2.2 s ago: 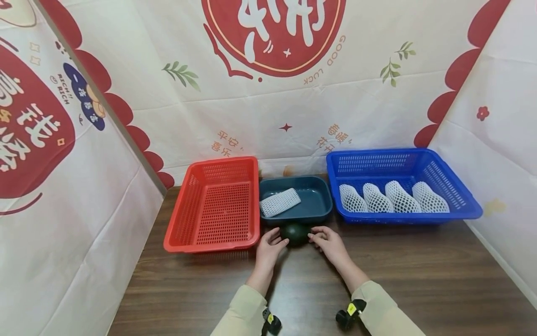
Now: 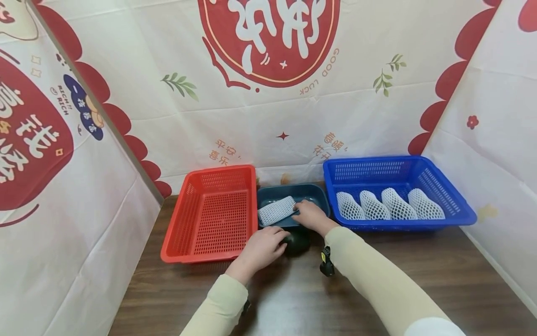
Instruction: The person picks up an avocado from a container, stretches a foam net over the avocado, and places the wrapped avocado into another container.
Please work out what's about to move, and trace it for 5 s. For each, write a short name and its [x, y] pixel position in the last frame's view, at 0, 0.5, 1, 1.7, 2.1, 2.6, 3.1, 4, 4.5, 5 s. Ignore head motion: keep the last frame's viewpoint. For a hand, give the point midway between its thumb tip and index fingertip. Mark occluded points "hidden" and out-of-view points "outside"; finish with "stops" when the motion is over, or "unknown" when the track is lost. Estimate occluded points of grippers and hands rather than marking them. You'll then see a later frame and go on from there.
white foam net sleeve: [277, 211] [276, 211] [277, 208] [278, 209] [285, 209] [291, 222] [294, 224] [304, 232] [315, 236] [330, 240]
left hand: [297, 240] [297, 240] [297, 239] [296, 236] [286, 222] [292, 226] [291, 224] [307, 224] [309, 232] [305, 241]
right hand: [301, 214] [298, 216] [297, 210] [300, 202] [307, 201] [312, 216] [317, 224] [313, 231] [329, 236] [344, 242]

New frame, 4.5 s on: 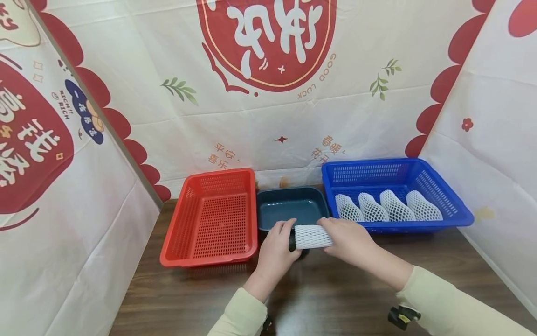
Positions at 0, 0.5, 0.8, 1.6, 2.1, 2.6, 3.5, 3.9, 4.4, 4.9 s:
dark green avocado: [294, 245] [298, 244] [299, 243] [296, 245] [295, 241] [292, 235] [295, 236] [295, 235] [299, 233] [300, 236]
white foam net sleeve: [314, 237] [329, 241] [330, 245] [330, 246] [330, 243] [334, 239] [318, 237] [314, 235] stops
left hand: [308, 234] [305, 243] [302, 241] [301, 242] [301, 238] [298, 232] [303, 234] [303, 233] [304, 230] [298, 230]
right hand: [328, 237] [343, 244] [343, 248] [342, 248] [343, 245] [347, 242] [327, 239] [320, 237] [314, 234] [312, 237]

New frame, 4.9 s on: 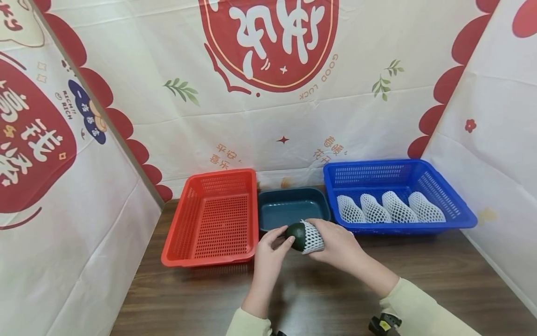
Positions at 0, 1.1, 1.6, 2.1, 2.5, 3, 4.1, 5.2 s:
dark green avocado: [301, 237] [302, 241] [301, 239] [293, 239] [285, 235] [286, 235] [286, 229] [315, 227]
white foam net sleeve: [313, 238] [304, 240] [306, 239] [294, 229] [283, 224] [283, 225] [282, 219] [311, 221]
left hand: [299, 231] [306, 235] [294, 225] [288, 217] [280, 214] [282, 213] [280, 210] [308, 227]
right hand: [314, 237] [302, 240] [302, 238] [296, 250] [295, 241] [296, 238] [298, 238] [322, 223]

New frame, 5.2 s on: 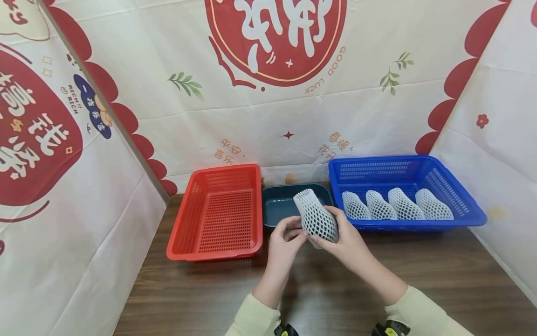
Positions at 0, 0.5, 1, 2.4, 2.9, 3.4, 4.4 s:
dark green avocado: [320, 224] [357, 203] [360, 184] [349, 185] [351, 188] [350, 189] hidden
white foam net sleeve: [315, 217] [353, 197] [358, 178] [347, 181] [347, 184] [347, 185] hidden
left hand: [313, 224] [340, 220] [366, 223] stops
right hand: [327, 220] [365, 199] [371, 175] [360, 179] [358, 181] [355, 187] unknown

